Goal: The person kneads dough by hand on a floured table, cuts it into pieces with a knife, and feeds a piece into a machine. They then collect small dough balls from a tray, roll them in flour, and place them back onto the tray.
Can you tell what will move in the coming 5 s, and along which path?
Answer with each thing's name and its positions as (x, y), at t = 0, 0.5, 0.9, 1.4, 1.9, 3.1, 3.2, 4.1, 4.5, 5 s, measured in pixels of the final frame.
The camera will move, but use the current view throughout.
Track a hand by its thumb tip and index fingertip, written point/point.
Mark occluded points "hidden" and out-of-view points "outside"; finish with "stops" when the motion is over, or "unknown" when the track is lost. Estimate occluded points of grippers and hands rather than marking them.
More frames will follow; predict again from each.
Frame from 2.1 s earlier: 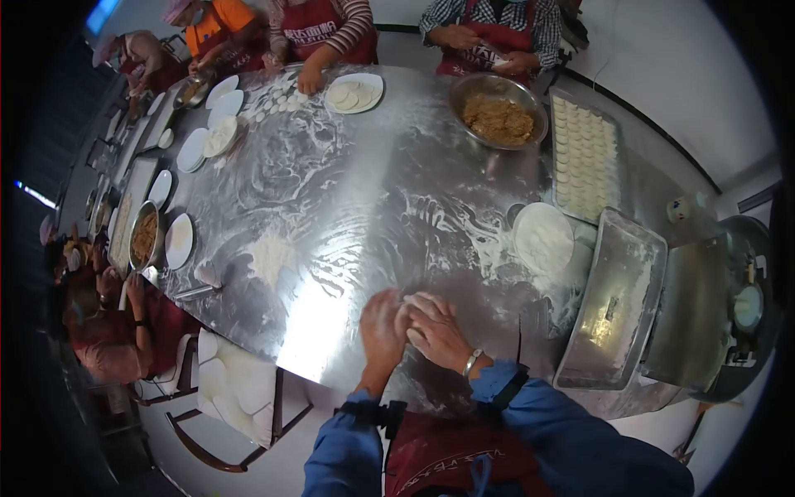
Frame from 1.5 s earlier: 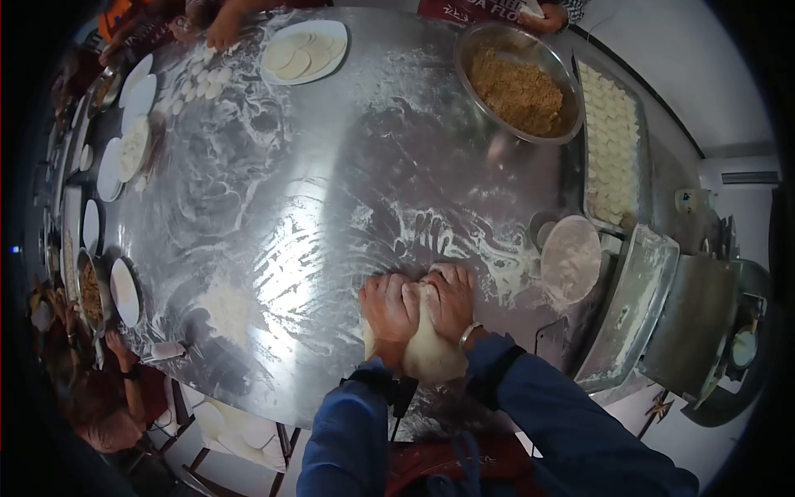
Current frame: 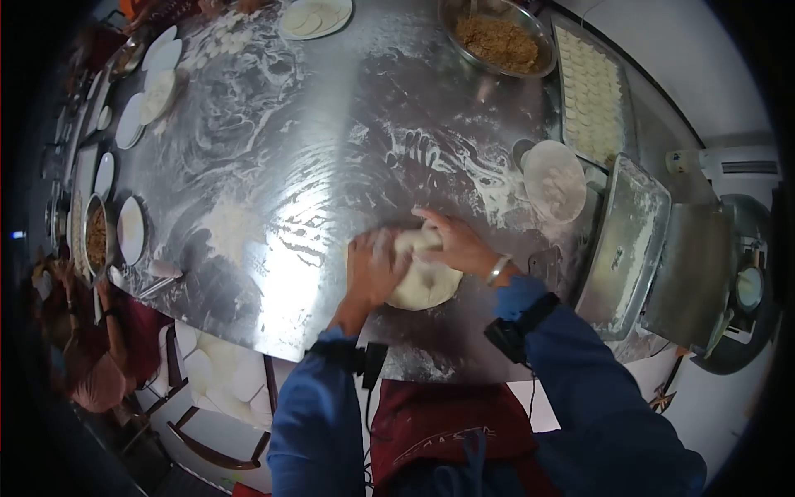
large dough lump: (419, 271) (411, 285) (412, 280) (408, 314) (405, 336) (466, 349) (463, 345) (461, 341) (454, 341) (460, 338)
left hand: (404, 251)/(397, 236) (401, 298)/(402, 261) (398, 283)/(397, 242) (398, 333)/(400, 296) (400, 364)/(404, 328) (413, 352)/(424, 324) (411, 350)/(421, 325) (416, 348)/(427, 329) (432, 377)/(457, 341) (431, 349)/(445, 315)
right hand: (415, 258)/(416, 220) (424, 290)/(415, 263) (421, 284)/(413, 233) (420, 324)/(408, 296) (433, 359)/(418, 305) (539, 308)/(542, 291) (562, 274)/(567, 258) (509, 267)/(515, 243) (497, 328)/(504, 298) (479, 356)/(488, 322)

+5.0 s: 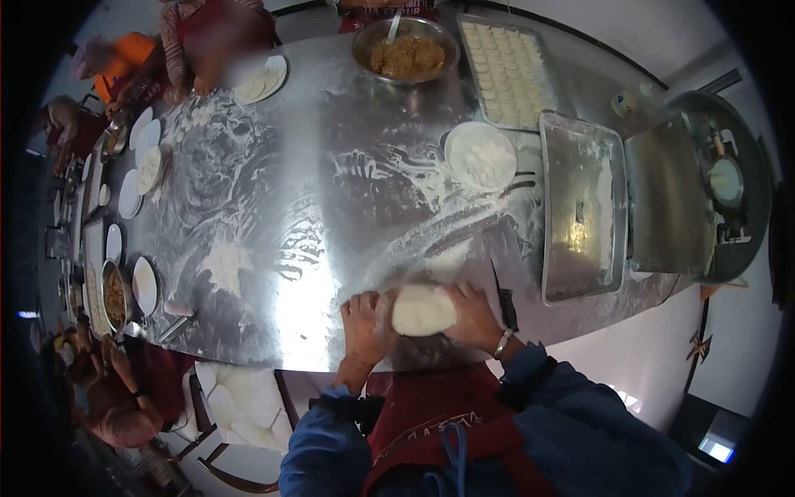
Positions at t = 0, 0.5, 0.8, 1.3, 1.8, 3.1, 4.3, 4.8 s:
large dough lump: (420, 311) (394, 272) (400, 259) (398, 294) (398, 294) (406, 301) (421, 291) (421, 291)
smaller dough piece: hidden hidden hidden hidden hidden (357, 290) (338, 259) (338, 259)
black-handled cleaver: (504, 271) (504, 271) (504, 271) (504, 271) (504, 271) (399, 309) (482, 311) (496, 304)
left hand: (395, 325)/(395, 289) (378, 305)/(369, 251) (390, 275)/(377, 238) (361, 349)/(366, 331) (358, 373)/(355, 362) (385, 330)/(381, 326) (457, 329)/(450, 324) (470, 297)/(465, 294)
right hand: (443, 325)/(440, 289) (413, 301)/(410, 254) (422, 271)/(409, 239) (463, 341)/(456, 319) (491, 318)/(498, 312) (348, 274)/(339, 254) (540, 320)/(541, 315) (578, 300)/(574, 299)

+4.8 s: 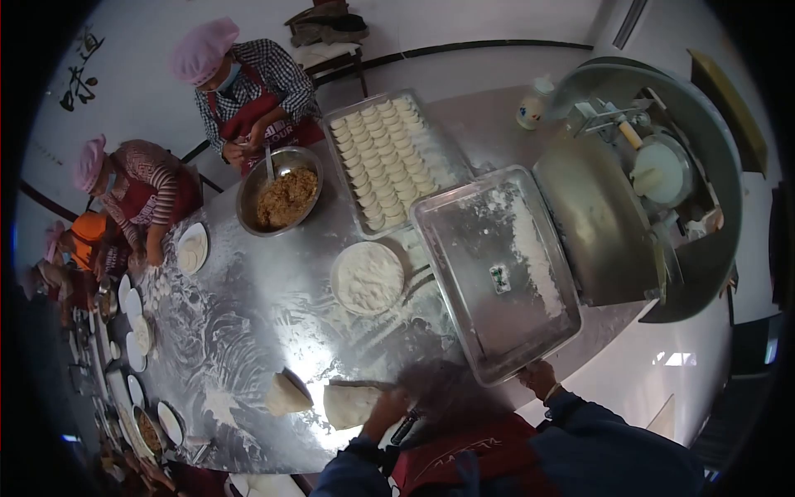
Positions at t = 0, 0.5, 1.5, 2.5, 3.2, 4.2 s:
smaller dough piece: (287, 394) (287, 394) (286, 383) (275, 405) (310, 434) (307, 411)
left hand: (405, 399)/(402, 396) (363, 283)/(363, 276) (305, 386)/(268, 375) (290, 413)/(261, 397) (320, 444)/(293, 425) (313, 425)/(305, 406)
right hand: (529, 362)/(525, 362) (549, 379)/(547, 377) (526, 403)/(526, 399) (464, 452)/(464, 445) (489, 454)/(485, 451) (450, 490)/(449, 483)

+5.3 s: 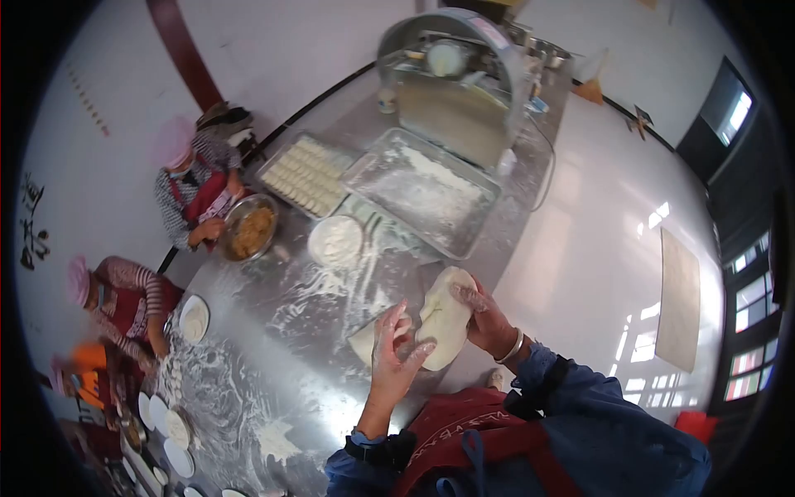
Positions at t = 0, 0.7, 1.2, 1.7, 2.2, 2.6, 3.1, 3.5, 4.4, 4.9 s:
smaller dough piece: (445, 318) (619, 267) (633, 214) (631, 171) (616, 133) (585, 114) (567, 115) (568, 107) (597, 127) (631, 175)
left hand: (431, 345)/(403, 306) (606, 272)/(599, 259) (622, 215)/(622, 209) (627, 179)/(623, 158) (616, 138)/(603, 136) (594, 127)/(573, 114) (578, 114)/(553, 115) (577, 103)/(551, 107) (602, 121)/(585, 130) (637, 168)/(620, 182)
right hand: (454, 293)/(444, 279) (630, 255)/(628, 245) (637, 207)/(637, 203) (633, 167)/(634, 167) (619, 123)/(612, 116) (583, 104)/(578, 98) (535, 99)/(535, 102) (533, 97)/(534, 99) (568, 106)/(563, 108) (596, 130)/(586, 133)

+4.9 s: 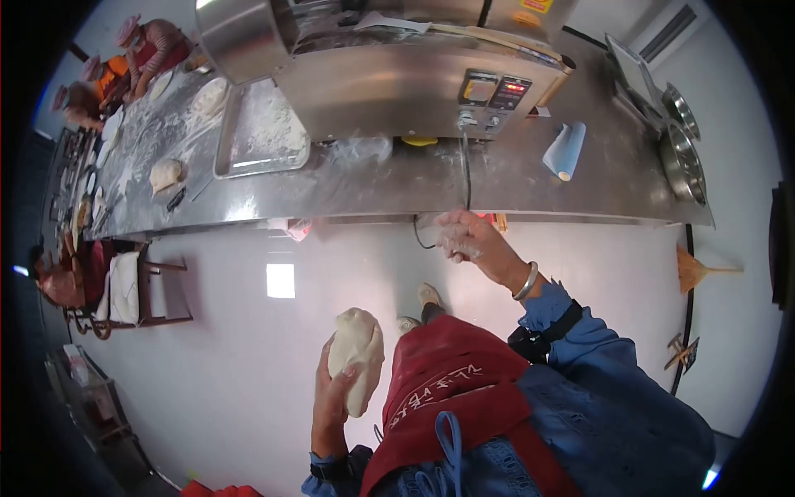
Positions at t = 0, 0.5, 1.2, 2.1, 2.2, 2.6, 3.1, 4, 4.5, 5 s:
smaller dough piece: (356, 358) (419, 345) (331, 331) hidden hidden hidden hidden hidden hidden hidden
left hand: (352, 368)/(344, 333) (430, 388)/(389, 328) (329, 395)/(297, 340) (310, 397)/(298, 383) (315, 402)/(304, 389) (338, 406)/(327, 398) (343, 374)/(331, 367) (345, 373)/(333, 365) (348, 380)/(338, 374) (333, 393)/(323, 387)
right hand: (444, 240)/(437, 225) (427, 340)/(420, 300) (359, 342)/(328, 270) (313, 34)/(276, 8) (330, 83)/(300, 63) (385, 235)/(366, 232) (437, 223)/(426, 220) (456, 237)/(445, 233) (450, 242)/(441, 239) (430, 246)/(421, 244)

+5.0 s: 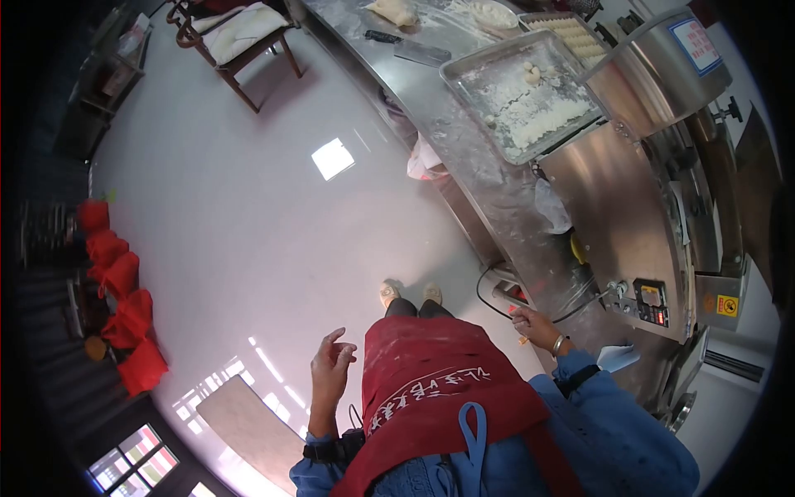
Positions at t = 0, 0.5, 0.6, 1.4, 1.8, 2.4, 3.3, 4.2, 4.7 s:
small dough ball: hidden hidden hidden hidden hidden hidden hidden (533, 79) outside
left hand: (350, 348)/(344, 331) (362, 337)/(357, 320) (367, 334)/(362, 318) (376, 342)/(371, 325) (350, 321)/(349, 306) (299, 268)/(302, 254) (349, 142)/(356, 131) (382, 23)/(386, 25) (424, 5)/(426, 9)
right hand: (516, 326)/(511, 316) (518, 340)/(515, 330) (515, 342)/(512, 333) (513, 359)/(511, 351) (502, 354)/(501, 348) (475, 347)/(474, 339) (483, 246)/(483, 239) (516, 86)/(526, 81) (439, 7)/(452, 2)

